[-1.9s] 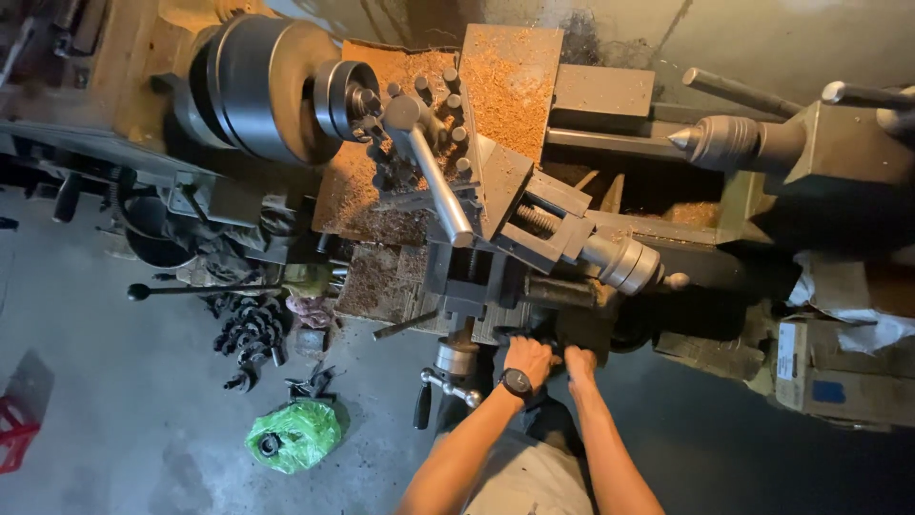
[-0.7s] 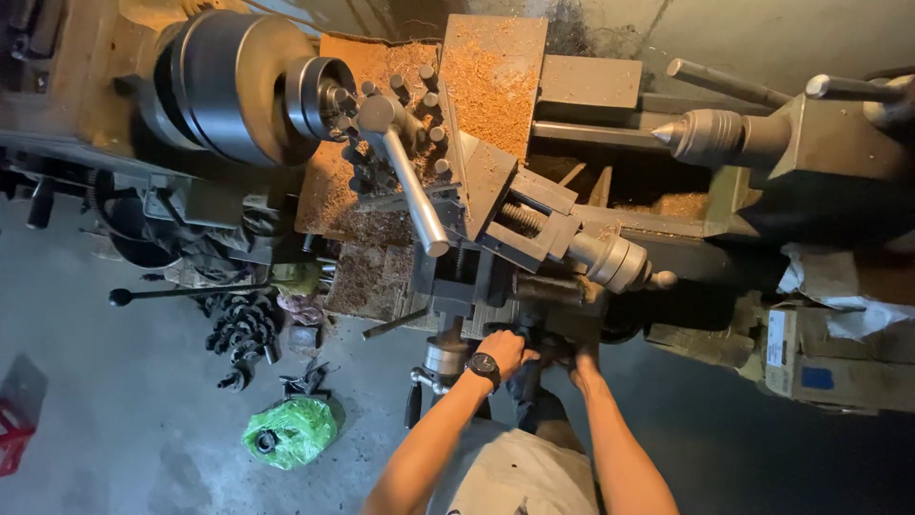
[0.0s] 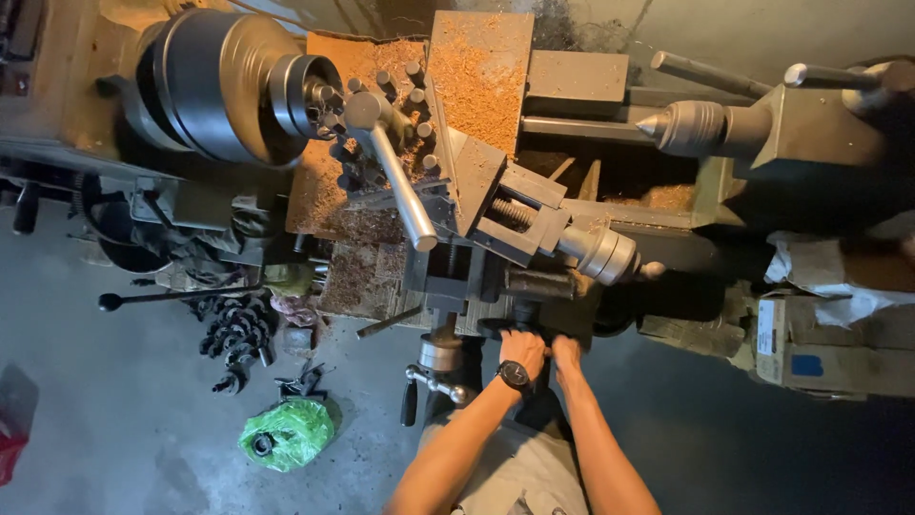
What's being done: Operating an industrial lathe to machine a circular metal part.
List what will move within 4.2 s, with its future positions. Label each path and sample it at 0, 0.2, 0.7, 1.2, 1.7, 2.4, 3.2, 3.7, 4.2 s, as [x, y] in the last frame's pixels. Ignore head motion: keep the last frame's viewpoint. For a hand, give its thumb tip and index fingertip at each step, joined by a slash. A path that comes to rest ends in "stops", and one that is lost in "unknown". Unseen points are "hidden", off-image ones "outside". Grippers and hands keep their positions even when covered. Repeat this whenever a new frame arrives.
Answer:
left hand: [542, 352]/[532, 347] [542, 354]/[535, 347] [520, 349]/[496, 343] [530, 352]/[508, 349] [540, 353]/[515, 349] [544, 352]/[525, 349] [529, 356]/[508, 352] [533, 357]/[514, 353] [538, 361]/[530, 355]
right hand: [558, 337]/[551, 344] [566, 339]/[557, 343] [573, 335]/[562, 334] [566, 327]/[557, 327] [569, 336]/[568, 336] [564, 331]/[569, 317] [572, 335]/[570, 330] [570, 330]/[564, 328] [560, 367]/[563, 355]

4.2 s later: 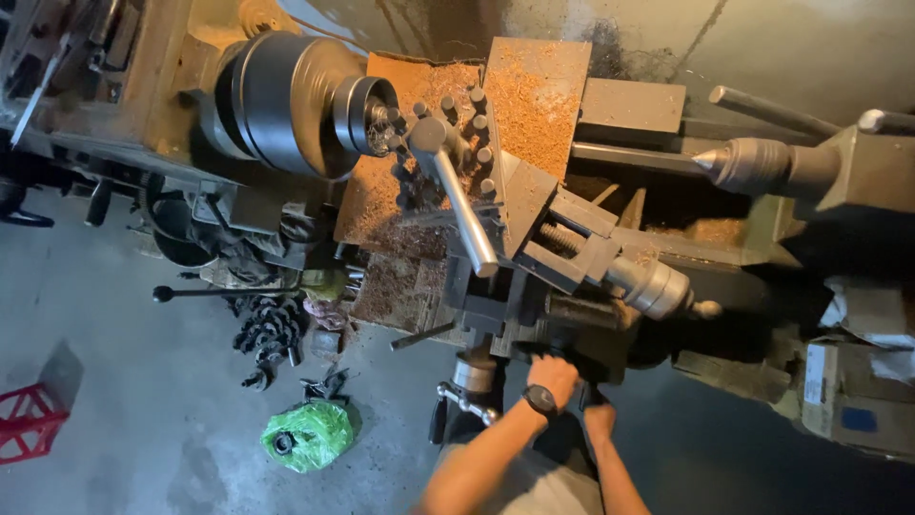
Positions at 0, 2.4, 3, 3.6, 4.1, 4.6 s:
black carriage handwheel: [566, 363] hidden [634, 397] stops
lathe carriage with tool post: [457, 186] [506, 191] stops
round steel lathe chuck: [296, 107] [296, 107] [296, 107] [311, 122] [300, 122] [300, 122]
left hand: [575, 385]/[567, 377] [224, 214]/[186, 207] [198, 202]/[183, 182] [272, 57]/[271, 31] [266, 17]/[287, 33] [266, 30]/[273, 49]

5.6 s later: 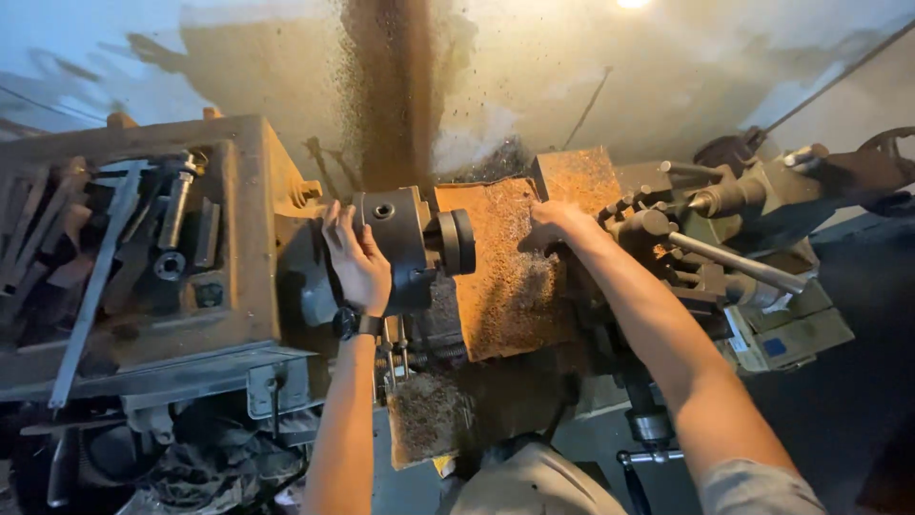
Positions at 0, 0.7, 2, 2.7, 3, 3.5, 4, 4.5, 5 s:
thin metal hand scraper: hidden hidden hidden hidden hidden [483, 403] [507, 328] [491, 292] [479, 280]
left hand: [365, 225]/[349, 204] [363, 223]/[354, 206] [358, 230]/[352, 217] [441, 389]/[438, 392] [442, 372]/[442, 377] [480, 441]/[474, 426] [480, 269]/[459, 215] [477, 270]/[462, 200] [471, 270]/[458, 199]
right hand: [533, 212]/[529, 198] [535, 233]/[526, 227] [552, 123]/[554, 102] [533, 449]/[526, 444] [521, 461]/[517, 456] [470, 414]/[466, 401] [512, 351]/[502, 342] [496, 309]/[488, 285] [480, 298]/[478, 279]

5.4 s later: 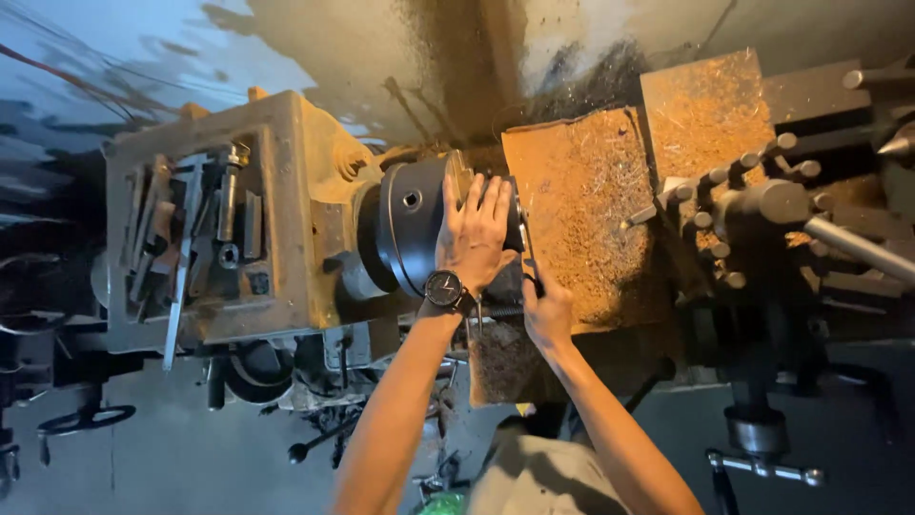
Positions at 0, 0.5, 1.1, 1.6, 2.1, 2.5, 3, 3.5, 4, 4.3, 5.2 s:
black carriage handwheel: [836, 381] [836, 381] [836, 381] [836, 381] [836, 381] [836, 381] [836, 381] [836, 381] [836, 381] [836, 381] [788, 375]
lathe carriage with tool post: [755, 232] [755, 232] [755, 232] [755, 232] [755, 232] [755, 232] [755, 232] [755, 232] [755, 232] [755, 232] [527, 228]
round steel lathe chuck: [426, 225] [420, 224] [418, 222] [417, 222] [421, 223] [421, 217] [422, 221] [416, 215] [416, 218] [421, 218] [459, 226]
thin metal hand scraper: [532, 260] [544, 265] [528, 260] [558, 264] [534, 252] [550, 262] [534, 293] hidden hidden hidden [692, 400]
left hand: [514, 259]/[503, 181] [492, 222]/[447, 158] [455, 206]/[433, 163] [453, 208]/[429, 164] [453, 207]/[431, 165] [453, 206]/[430, 165] [455, 209]/[432, 166] [451, 209]/[427, 166] [450, 205]/[426, 164] [450, 209]/[437, 167] [673, 432]/[679, 398]
right hand: [528, 276]/[529, 255] [540, 282]/[544, 258] [525, 278]/[530, 251] [551, 285]/[549, 258] [535, 273]/[531, 246] [547, 284]/[540, 252] [525, 311]/[525, 287] [479, 327]/[479, 314] [522, 342]/[518, 334] [530, 313]/[525, 301] [760, 394]/[759, 396]

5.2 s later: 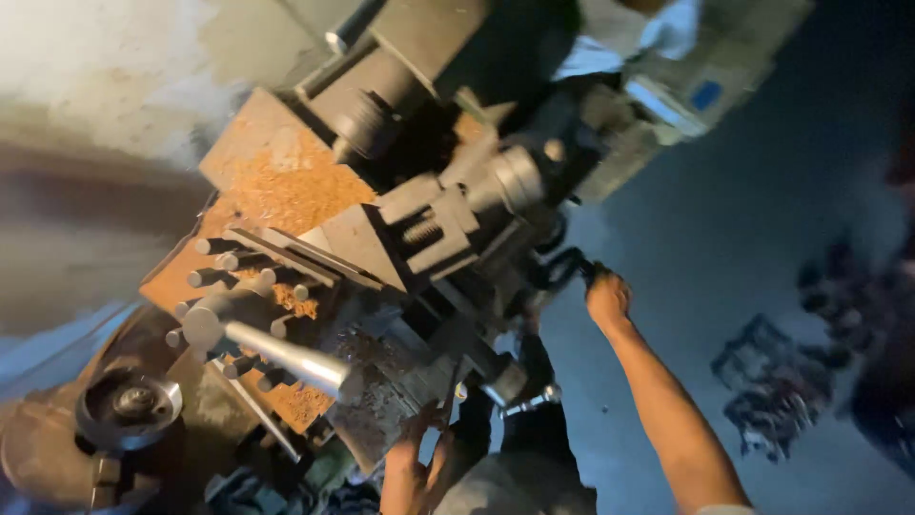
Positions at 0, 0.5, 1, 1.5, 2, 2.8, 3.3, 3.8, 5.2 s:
black carriage handwheel: [558, 272] [561, 289] [587, 231] stops
lathe carriage with tool post: [279, 315] [315, 346] [370, 192] stops
round steel lathe chuck: [93, 436] [93, 436] [93, 436] [101, 395] [114, 398] [122, 397] stops
left hand: [446, 437]/[434, 405] [491, 416]/[476, 393] [265, 482]/[257, 465] [75, 351]/[43, 344] [87, 358]/[65, 349] [90, 359]/[68, 347] stops
right hand: [586, 274]/[589, 275] [604, 282]/[612, 285] [668, 272]/[665, 260] [269, 333]/[273, 329] [222, 299]/[223, 291] [231, 296]/[235, 291] [221, 303]/[225, 295] [230, 298]/[230, 290] [238, 295]/[234, 289]

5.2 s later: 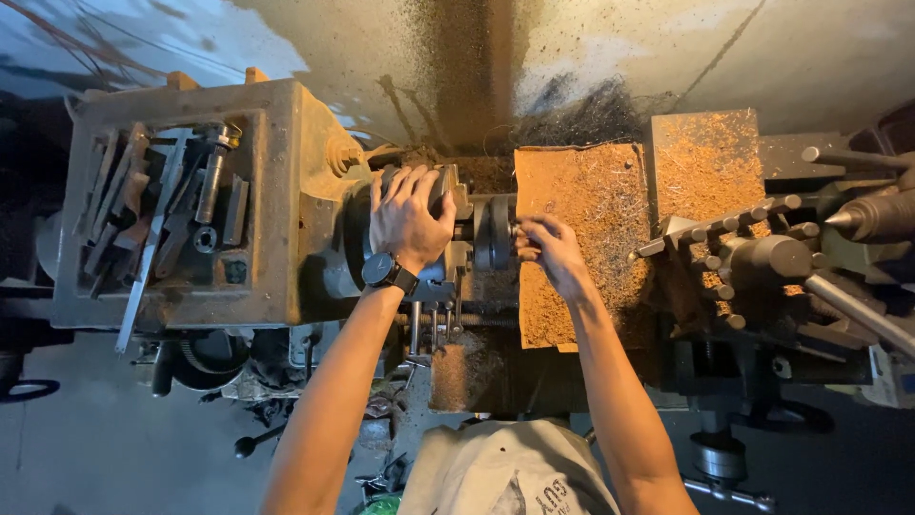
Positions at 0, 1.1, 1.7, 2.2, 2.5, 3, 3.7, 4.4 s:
round steel lathe chuck: [417, 232] [423, 225] [424, 223] [411, 227] [413, 214] [448, 207] [435, 218] [395, 237]
small metal bushing: [523, 232] [520, 228] [524, 226] [557, 239] [450, 248] [163, 270] [153, 274] [153, 274]
left hand: [447, 195]/[435, 172] [449, 192]/[439, 170] [450, 190]/[437, 168] [444, 191]/[432, 174] [455, 182]/[437, 161] [485, 181]/[464, 162] [470, 192]/[454, 174] [428, 200]/[417, 183]
right hand: [522, 233]/[516, 224] [511, 235]/[505, 224] [518, 232]/[512, 225] [577, 232]/[553, 227] [465, 238]/[450, 231] [171, 285]/[185, 251] [216, 248]/[190, 234] [486, 238]/[517, 198]

